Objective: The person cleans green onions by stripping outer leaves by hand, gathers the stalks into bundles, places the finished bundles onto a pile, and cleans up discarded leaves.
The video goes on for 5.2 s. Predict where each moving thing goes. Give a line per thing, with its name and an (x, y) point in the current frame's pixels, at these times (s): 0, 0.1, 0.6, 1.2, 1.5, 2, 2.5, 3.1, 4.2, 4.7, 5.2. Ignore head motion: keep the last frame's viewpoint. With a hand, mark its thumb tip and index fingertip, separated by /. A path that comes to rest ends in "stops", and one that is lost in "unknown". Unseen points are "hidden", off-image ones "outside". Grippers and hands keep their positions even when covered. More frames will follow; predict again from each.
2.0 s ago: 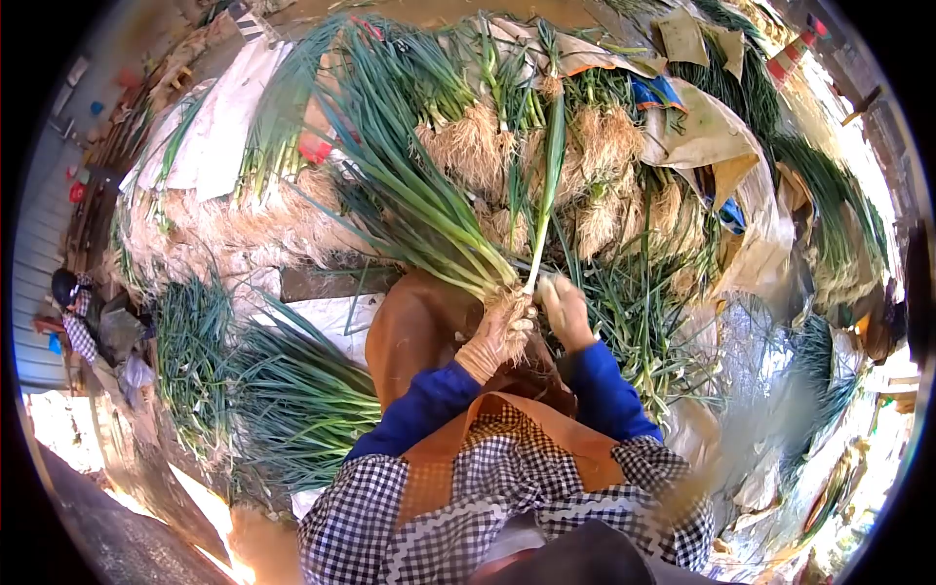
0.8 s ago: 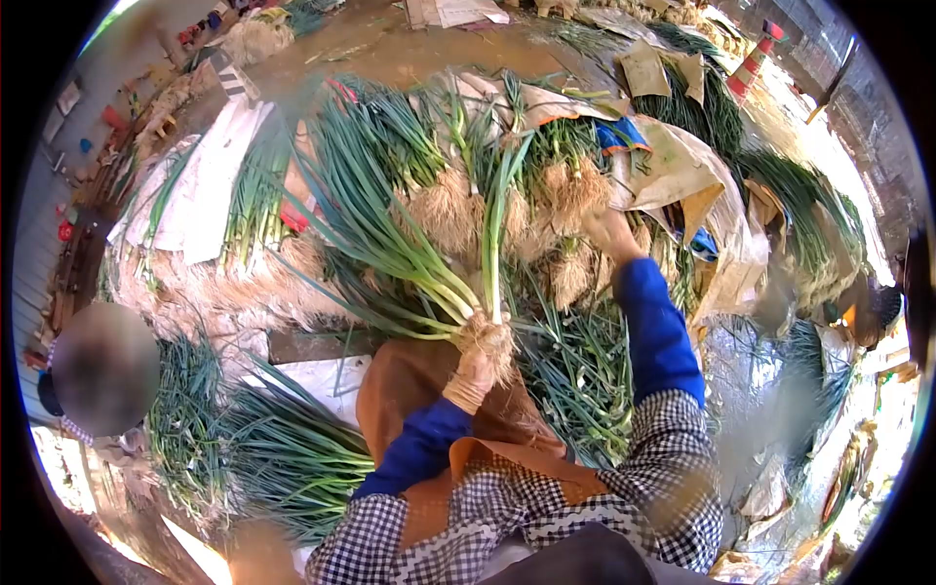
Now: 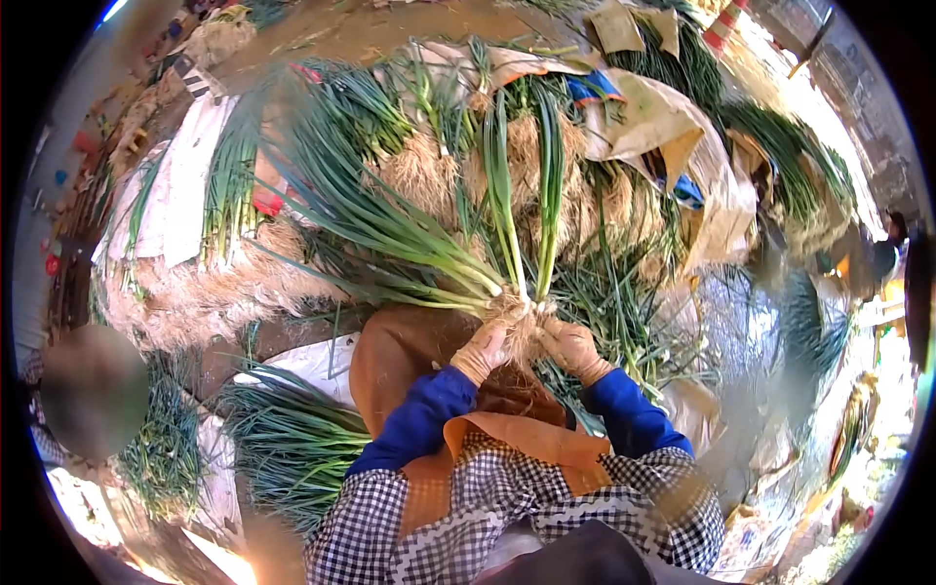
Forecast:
large bunch of green onions: (431, 241) (432, 245) (426, 255) (422, 253) (427, 252) (422, 254) (421, 255) (415, 255) (420, 257) (422, 248) (414, 253)
left hand: (521, 305)/(527, 299) (528, 316)/(532, 310) (533, 327)/(542, 320) (525, 325)/(522, 309) (521, 325)/(517, 314) (523, 327)/(516, 308) (517, 325)/(522, 321) (509, 323)/(519, 315) (521, 330)/(522, 308) (521, 321)/(528, 304) (512, 322)/(522, 312)
right hand: (544, 327)/(546, 319) (562, 299)/(564, 304) (556, 243)/(550, 246) (533, 262)/(544, 262) (540, 385)/(552, 385) (533, 246)/(536, 248) (594, 377)/(588, 370) (530, 296)/(516, 299) (556, 322)/(554, 315) (550, 280)/(536, 282) (558, 258)/(522, 265)

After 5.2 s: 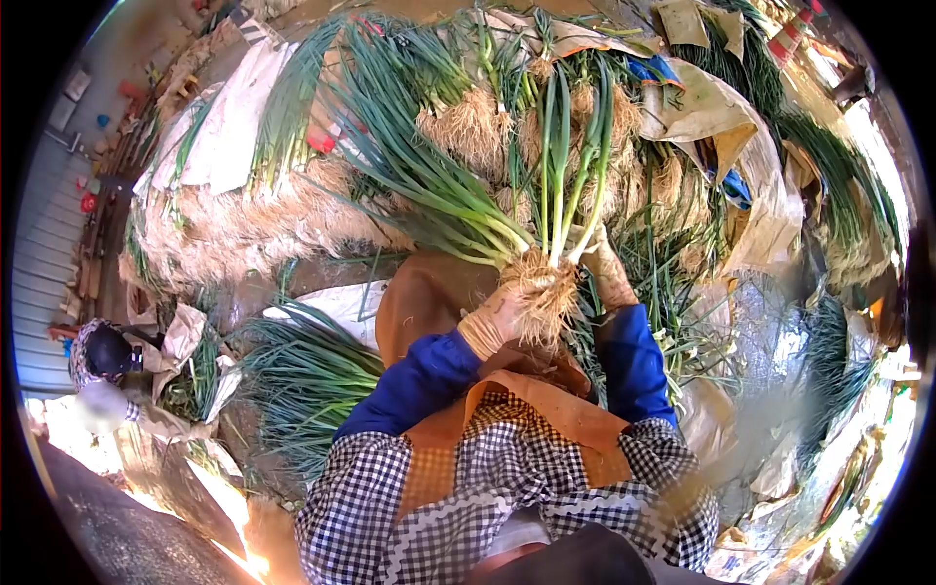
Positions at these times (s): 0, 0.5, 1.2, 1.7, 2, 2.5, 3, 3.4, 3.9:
large bunch of green onions: (461, 197) (402, 101) (421, 131) (151, 223) (92, 349) (181, 327) (330, 405) (322, 412) hidden
heap of stripped onion leaves: (643, 300) (643, 300) (643, 300) (643, 300) (643, 300) (643, 300) (643, 300) (643, 300) (635, 322)
left hand: (548, 276)/(560, 268) (369, 118)/(441, 103) (400, 178)/(444, 165) unknown
right hand: (602, 222)/(566, 225) (631, 250)/(622, 255) (678, 285)/(658, 288) (564, 261)/(564, 258) (559, 264)/(560, 258) (555, 277)/(559, 272) (568, 272)/(574, 265) (563, 275)/(571, 270) (609, 389)/(609, 390)

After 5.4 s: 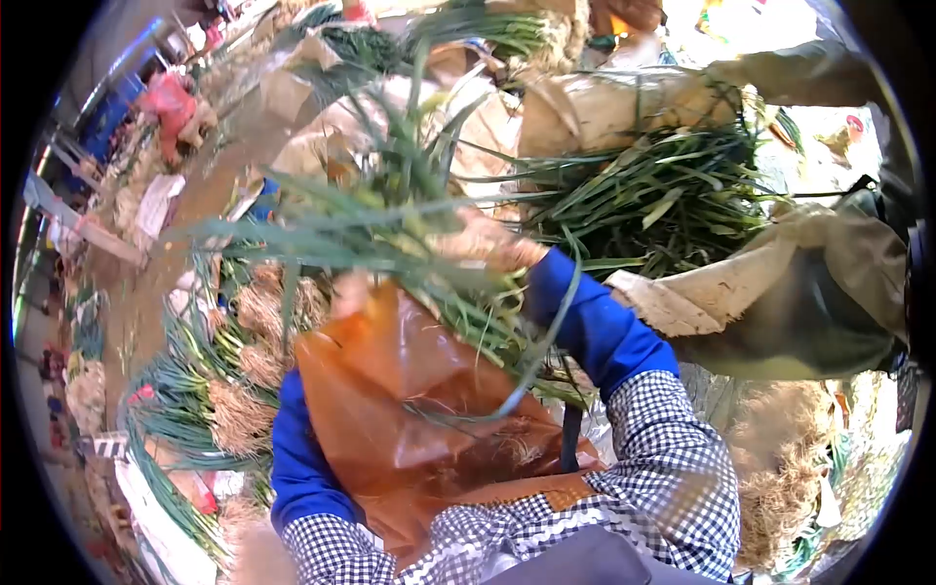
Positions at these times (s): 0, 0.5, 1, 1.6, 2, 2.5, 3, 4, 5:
heap of stripped onion leaves: (409, 234) (716, 138) (638, 207) (630, 163) hidden hidden hidden hidden hidden
left hand: (357, 265)/(367, 254) (685, 61)/(704, 60) (608, 261)/(581, 241) (432, 375)/(415, 349) (348, 515)/(323, 507) (357, 508)/(351, 494) (324, 517)/(327, 516) (290, 440)/(281, 430) (274, 367)/(263, 364)
right hand: (431, 241)/(427, 212) (742, 82)/(717, 75) (705, 184)/(713, 189) (629, 166)/(629, 151) (494, 363)/(503, 356) (487, 374)/(495, 370) (495, 371)/(499, 362) (267, 439)/(267, 425) (268, 333)/(282, 320)

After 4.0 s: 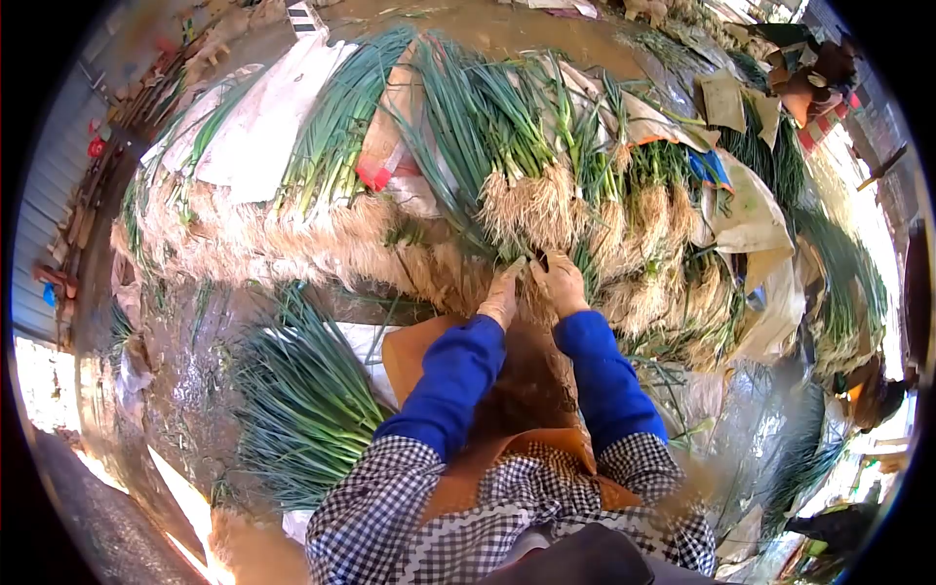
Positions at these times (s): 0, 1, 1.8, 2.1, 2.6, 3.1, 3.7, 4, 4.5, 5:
small bunch of green onions: hidden (661, 222) (652, 258) (656, 282) (644, 267) (642, 269) (647, 230) (646, 292) (646, 281) (633, 255)
left hand: (526, 278)/(523, 260) (645, 274)/(630, 251) (623, 326)/(624, 305) (619, 358)/(624, 336) (613, 335)/(616, 323) (609, 332)/(612, 321) (615, 282)/(631, 287) (628, 358)/(630, 355) (609, 329)/(618, 330) (606, 312)/(617, 311)
right hand: (535, 261)/(543, 253) (679, 267)/(677, 267) (638, 289)/(641, 277) (643, 319)/(647, 334) (650, 397)/(656, 400) (633, 335)/(623, 343) (668, 283)/(681, 290) (649, 322)/(657, 324) (645, 408)/(644, 412) (701, 264)/(706, 261)

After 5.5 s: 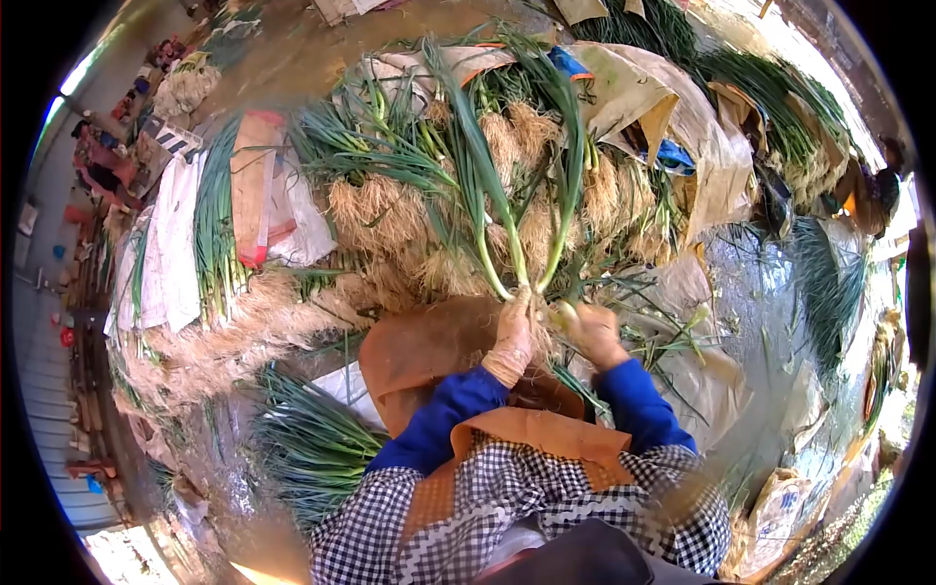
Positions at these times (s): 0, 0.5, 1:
right hand: (563, 311)/(572, 320) (521, 263)/(529, 239) (526, 244)/(514, 253)

